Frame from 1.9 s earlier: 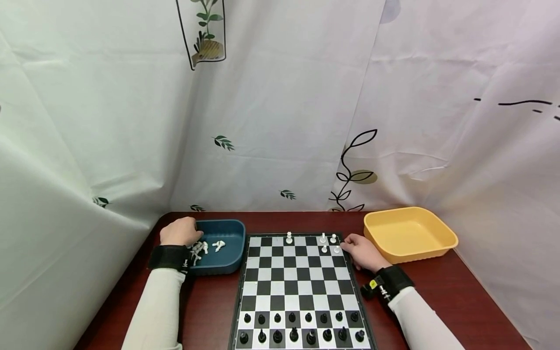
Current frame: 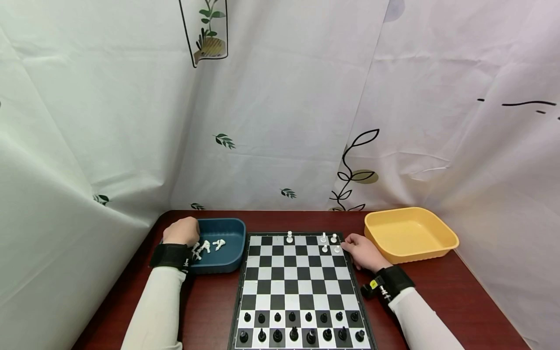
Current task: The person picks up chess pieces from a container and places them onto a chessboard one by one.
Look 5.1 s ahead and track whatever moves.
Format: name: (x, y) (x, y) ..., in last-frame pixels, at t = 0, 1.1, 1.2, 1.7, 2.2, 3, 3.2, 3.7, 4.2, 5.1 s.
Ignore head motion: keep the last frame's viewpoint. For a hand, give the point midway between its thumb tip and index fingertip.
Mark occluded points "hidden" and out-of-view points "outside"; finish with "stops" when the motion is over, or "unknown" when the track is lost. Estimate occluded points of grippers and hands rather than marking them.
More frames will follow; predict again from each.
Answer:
white chess bishop: hidden hidden hidden (193, 218) (197, 211) (214, 207) (222, 207) (238, 209) (267, 220) (300, 232)
left hand: (190, 237) (186, 230) (188, 229) (193, 222) (196, 214) (215, 209) (222, 208) (240, 212) (271, 220) (304, 234)

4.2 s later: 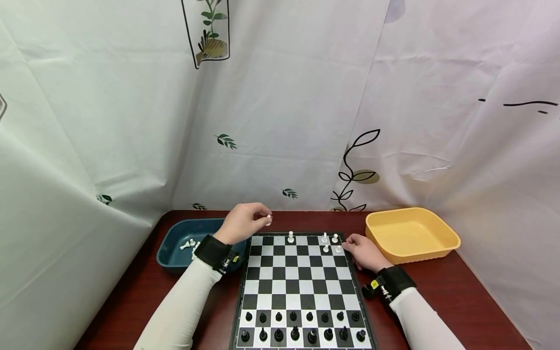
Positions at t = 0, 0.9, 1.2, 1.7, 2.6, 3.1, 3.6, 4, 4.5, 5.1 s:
white chess bishop: (269, 220) (301, 232) (306, 234) (311, 237) stops
left hand: (272, 220) (305, 233) (310, 235) (315, 238) (316, 238) (318, 238) (318, 234) (316, 226) (298, 217) (257, 209)

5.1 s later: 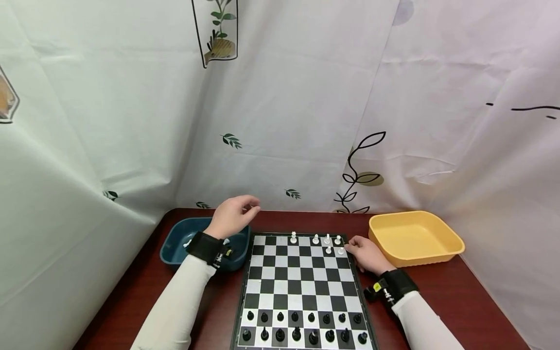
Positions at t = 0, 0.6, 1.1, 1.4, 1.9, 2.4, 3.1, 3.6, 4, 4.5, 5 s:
left hand: (260, 209) (232, 207) (217, 217) (211, 224) (208, 230) (208, 239) (209, 246) (206, 245) (205, 243) (203, 241) (196, 238)

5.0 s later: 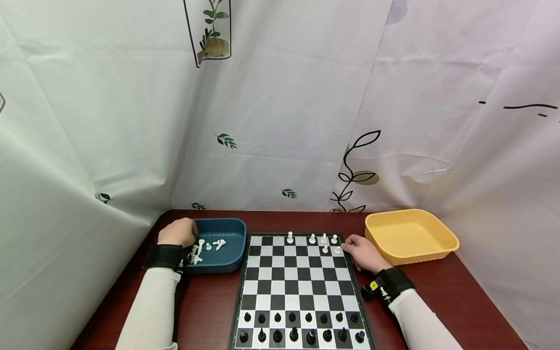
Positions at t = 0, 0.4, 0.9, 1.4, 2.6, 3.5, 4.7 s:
white chess pawn: hidden hidden hidden (199, 233) (243, 219) (287, 233) (311, 245)
left hand: (192, 240) (186, 242) (191, 241) (197, 232) (243, 218) (288, 233) (315, 247)

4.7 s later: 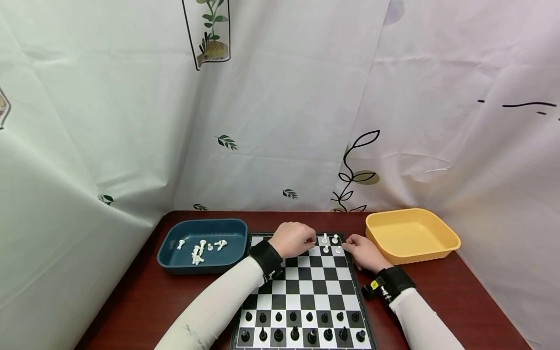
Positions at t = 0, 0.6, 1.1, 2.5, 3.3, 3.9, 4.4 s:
left hand: (316, 247) (317, 249) (317, 249) (271, 212) (225, 213) (202, 231) (197, 241)

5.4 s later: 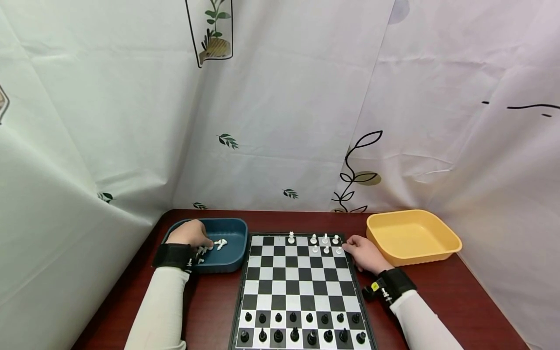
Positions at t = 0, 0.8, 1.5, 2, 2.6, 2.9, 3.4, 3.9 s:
white chess pawn: (210, 246) (209, 245) (209, 239) (212, 230) (219, 223) (228, 220) (247, 222) (266, 232)
left hand: (206, 248) (204, 247) (205, 239) (210, 231) (219, 221) (227, 219) (246, 223) (267, 231)

